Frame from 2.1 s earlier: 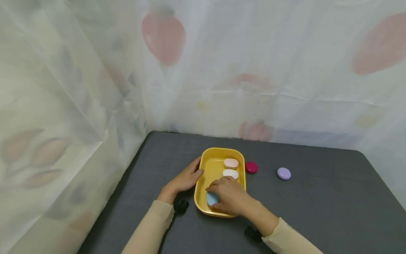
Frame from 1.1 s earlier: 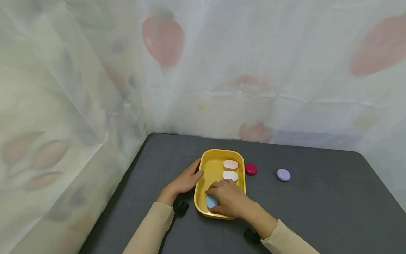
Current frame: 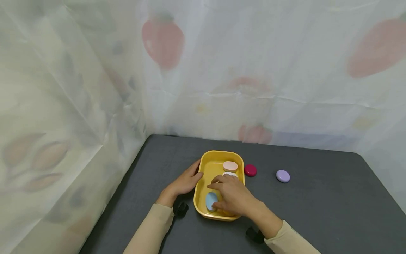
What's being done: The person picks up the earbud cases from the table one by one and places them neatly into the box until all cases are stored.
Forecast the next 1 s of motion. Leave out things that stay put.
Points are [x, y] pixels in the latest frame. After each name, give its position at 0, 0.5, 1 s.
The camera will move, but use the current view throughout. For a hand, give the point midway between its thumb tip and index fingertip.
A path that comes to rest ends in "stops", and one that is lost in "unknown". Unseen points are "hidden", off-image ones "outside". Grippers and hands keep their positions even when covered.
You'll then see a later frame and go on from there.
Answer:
right hand: [205, 199] [208, 191] [213, 184]

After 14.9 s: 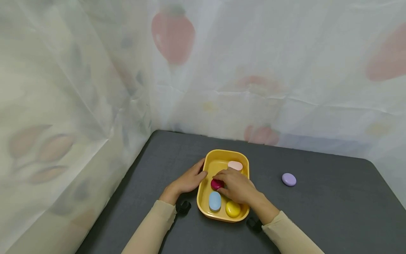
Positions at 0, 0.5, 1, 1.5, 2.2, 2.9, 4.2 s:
right hand: [211, 186] [210, 186] [210, 186] [211, 186] [219, 180] [227, 176] [241, 172]

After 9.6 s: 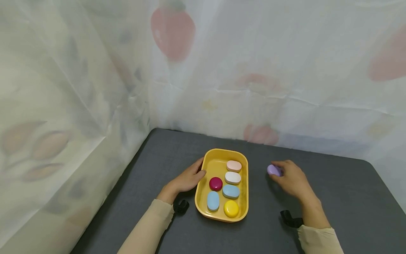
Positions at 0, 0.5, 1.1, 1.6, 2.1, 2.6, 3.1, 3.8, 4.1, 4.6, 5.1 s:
lavender round earbud case: [274, 171] [269, 169] [259, 168] [254, 168] [251, 168] [246, 168] [239, 169] [233, 169] [231, 170] [227, 170] [223, 170]
right hand: [267, 170] [263, 168] [254, 168] [249, 169] [245, 167] [240, 169] [232, 170] [226, 171] [224, 172] [220, 172] [217, 172]

